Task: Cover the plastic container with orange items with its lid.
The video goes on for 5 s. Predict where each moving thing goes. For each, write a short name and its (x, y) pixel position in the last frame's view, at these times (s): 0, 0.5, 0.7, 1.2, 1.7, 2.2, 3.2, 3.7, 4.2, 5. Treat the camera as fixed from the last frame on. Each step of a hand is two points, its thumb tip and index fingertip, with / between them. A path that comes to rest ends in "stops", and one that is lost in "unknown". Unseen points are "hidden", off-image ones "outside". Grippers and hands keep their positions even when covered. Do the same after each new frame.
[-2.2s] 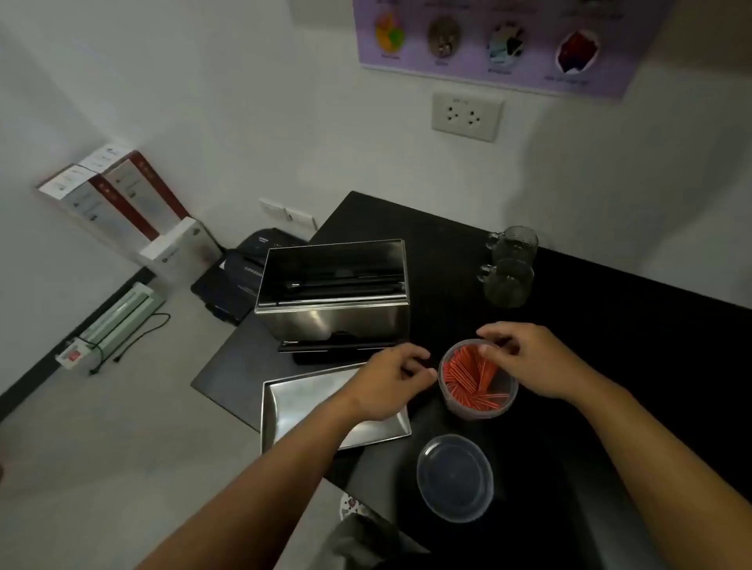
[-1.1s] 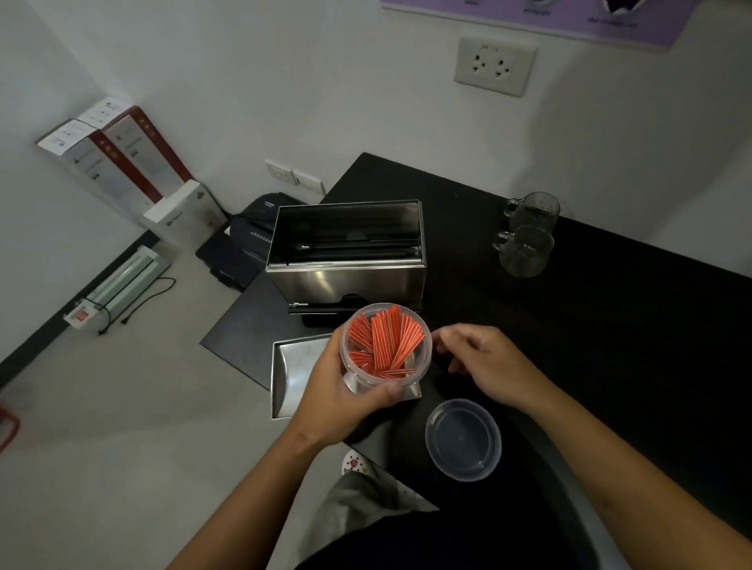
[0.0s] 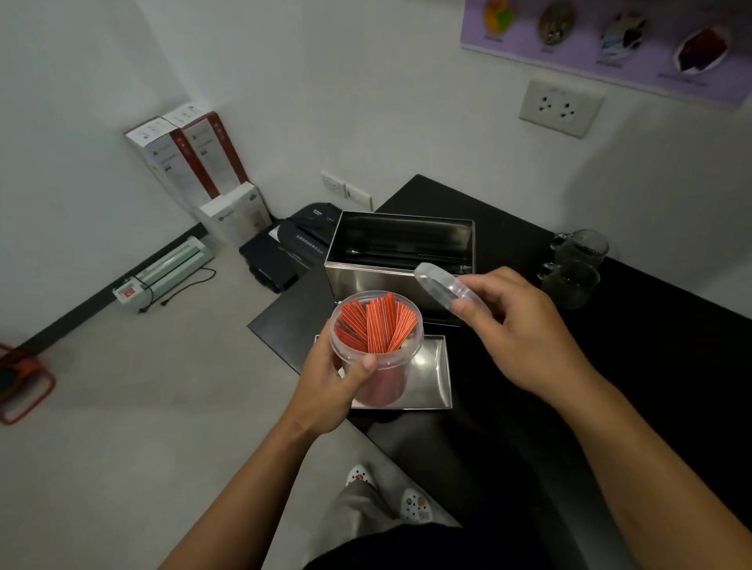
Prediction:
clear plastic container of orange sticks: (377, 348) (359, 347) (364, 351) (371, 338) (370, 331) (371, 305) (362, 283) (364, 277) (369, 287) (351, 285)
round clear plastic lid: (451, 290) (386, 305) (386, 312) (380, 313) (384, 304) (388, 277) (384, 262) (387, 249) (392, 264) (364, 253)
left hand: (377, 345)/(371, 313) (356, 309)/(368, 292) (340, 298)/(372, 288) (331, 282)/(387, 289) (324, 271)/(380, 280) (328, 274)/(361, 283) (336, 252)/(355, 258) (326, 240)/(355, 248) (326, 259)/(350, 258) (309, 256)/(341, 278)
right hand: (458, 297)/(451, 276) (387, 334)/(383, 310) (383, 328)/(382, 319) (371, 345)/(366, 282) (370, 337)/(371, 271) (373, 316)/(379, 240) (375, 292)/(370, 210) (376, 281)/(380, 192) (376, 285)/(372, 215) (358, 291)/(342, 204)

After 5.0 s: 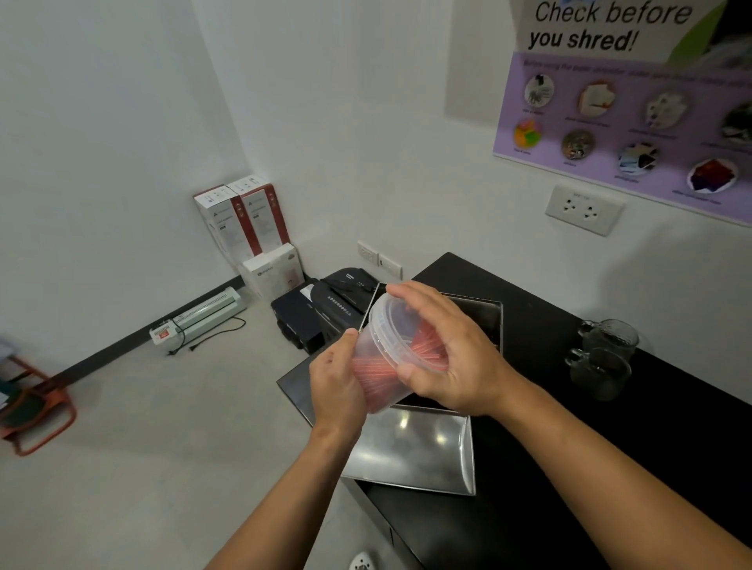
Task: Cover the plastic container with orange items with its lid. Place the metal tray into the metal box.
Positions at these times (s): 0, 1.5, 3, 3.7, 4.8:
clear plastic container of orange sticks: (392, 358) (386, 359) (543, 447) (541, 454) (541, 454)
round clear plastic lid: (411, 335) (403, 339) (546, 438) (549, 446) (549, 446)
shiny metal tray cover: (410, 448) (410, 448) (410, 448) (410, 448) (393, 436)
left hand: (354, 326)/(379, 349) (358, 336)/(379, 346) (512, 428)/(523, 436) (424, 406)/(422, 402) (334, 420)/(327, 401)
right hand: (398, 364)/(389, 285) (378, 361)/(389, 295) (573, 415)/(559, 432) (518, 399)/(517, 384) (436, 442)/(447, 418)

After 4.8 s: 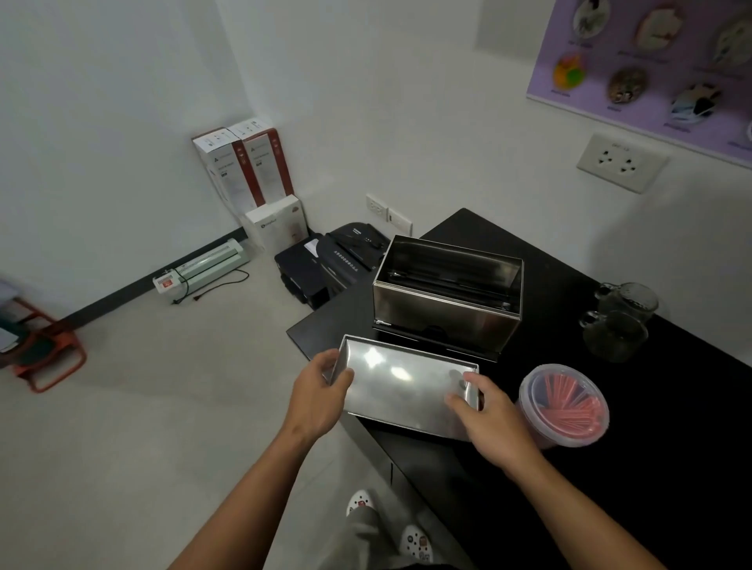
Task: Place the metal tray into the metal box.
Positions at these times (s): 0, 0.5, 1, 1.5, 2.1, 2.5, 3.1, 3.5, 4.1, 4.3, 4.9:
shiny metal tray cover: (408, 387) (398, 332) (418, 288) (441, 275) (444, 257) (448, 262) (450, 262) (453, 268) stops
left hand: (347, 370)/(339, 351) (308, 310)/(312, 289) (339, 251)/(355, 259) (376, 252)/(380, 253) (394, 242)/(381, 269) (399, 244)/(384, 269) (396, 251)/(393, 246) (397, 251)/(396, 248) (433, 268)/(413, 244) (470, 277)/(463, 261) (487, 295)/(491, 327)
right hand: (449, 394)/(460, 372) (432, 398)/(447, 336) (486, 310)/(477, 302) (505, 248)/(528, 235) (494, 234)/(495, 237) (496, 247)/(502, 250) (505, 248)/(498, 249) (509, 256)/(510, 248) (515, 268)/(512, 253) (519, 271)/(516, 260) (514, 289)/(513, 279)

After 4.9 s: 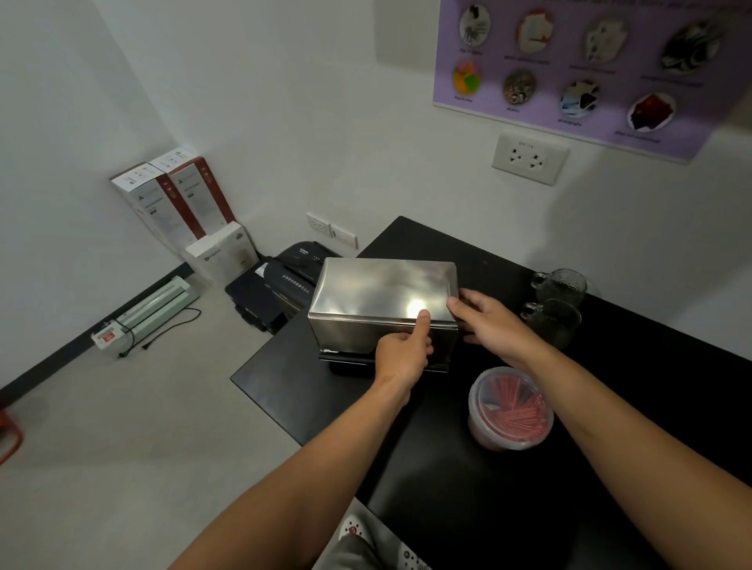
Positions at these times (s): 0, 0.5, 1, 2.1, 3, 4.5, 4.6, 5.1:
left hand: (422, 310)/(432, 341) (422, 309)/(431, 340) (419, 314)/(427, 341) (310, 294)/(326, 294) (366, 283)/(363, 264) (361, 284)/(360, 265) (361, 285)/(360, 266) (346, 304)/(327, 270)
right hand: (447, 300)/(447, 287) (446, 304)/(445, 287) (444, 307)/(444, 287) (340, 297)/(338, 277) (407, 287)/(418, 263) (390, 292)/(398, 269) (391, 292)/(398, 268) (432, 310)/(446, 273)

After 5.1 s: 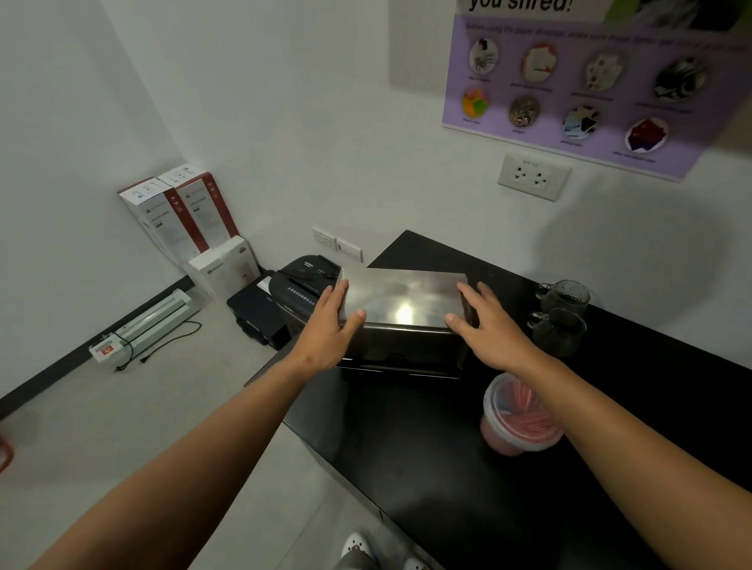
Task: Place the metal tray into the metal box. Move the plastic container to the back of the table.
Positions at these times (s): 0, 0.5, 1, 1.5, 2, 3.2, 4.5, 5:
clear plastic container of orange sticks: (521, 416) (521, 416) (521, 416) (521, 416) (521, 416) (521, 416) (521, 416) (514, 402)
round clear plastic lid: (525, 410) (525, 410) (525, 410) (525, 410) (525, 410) (525, 410) (525, 410) (518, 395)
shiny metal tray cover: (403, 299) (403, 296) (410, 278) (423, 249) (431, 225) (438, 210) stops
stainless steel dispenser box: (403, 329) (403, 326) (406, 307) (417, 274) (425, 249) (433, 234) stops
left hand: (363, 311)/(344, 279) (362, 308)/(345, 273) (368, 288)/(360, 256) (381, 253)/(372, 227) (390, 231)/(387, 214) (398, 213)/(397, 208) (478, 393)/(476, 358) (504, 406)/(509, 370)
right hand: (447, 316)/(459, 281) (431, 325)/(461, 278) (436, 309)/(473, 269) (444, 276)/(484, 247) (451, 251)/(490, 227) (457, 235)/(495, 220) (541, 397)/(532, 357) (527, 426)/(522, 379)

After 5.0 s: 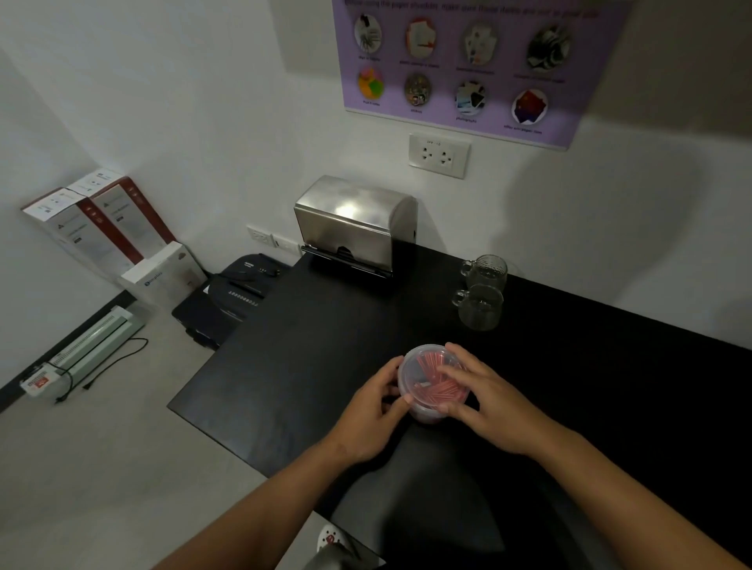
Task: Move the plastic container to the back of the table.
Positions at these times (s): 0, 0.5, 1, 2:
clear plastic container of orange sticks: (434, 383) (417, 325) (428, 275) (436, 253)
round clear plastic lid: (435, 376) (418, 315) (429, 263) (438, 240)
left hand: (415, 391)/(418, 355) (400, 329)/(395, 300) (416, 272)/(419, 259) (425, 244)/(419, 229)
right hand: (440, 406)/(437, 360) (425, 339)/(420, 303) (436, 282)/(436, 259) (446, 246)/(448, 232)

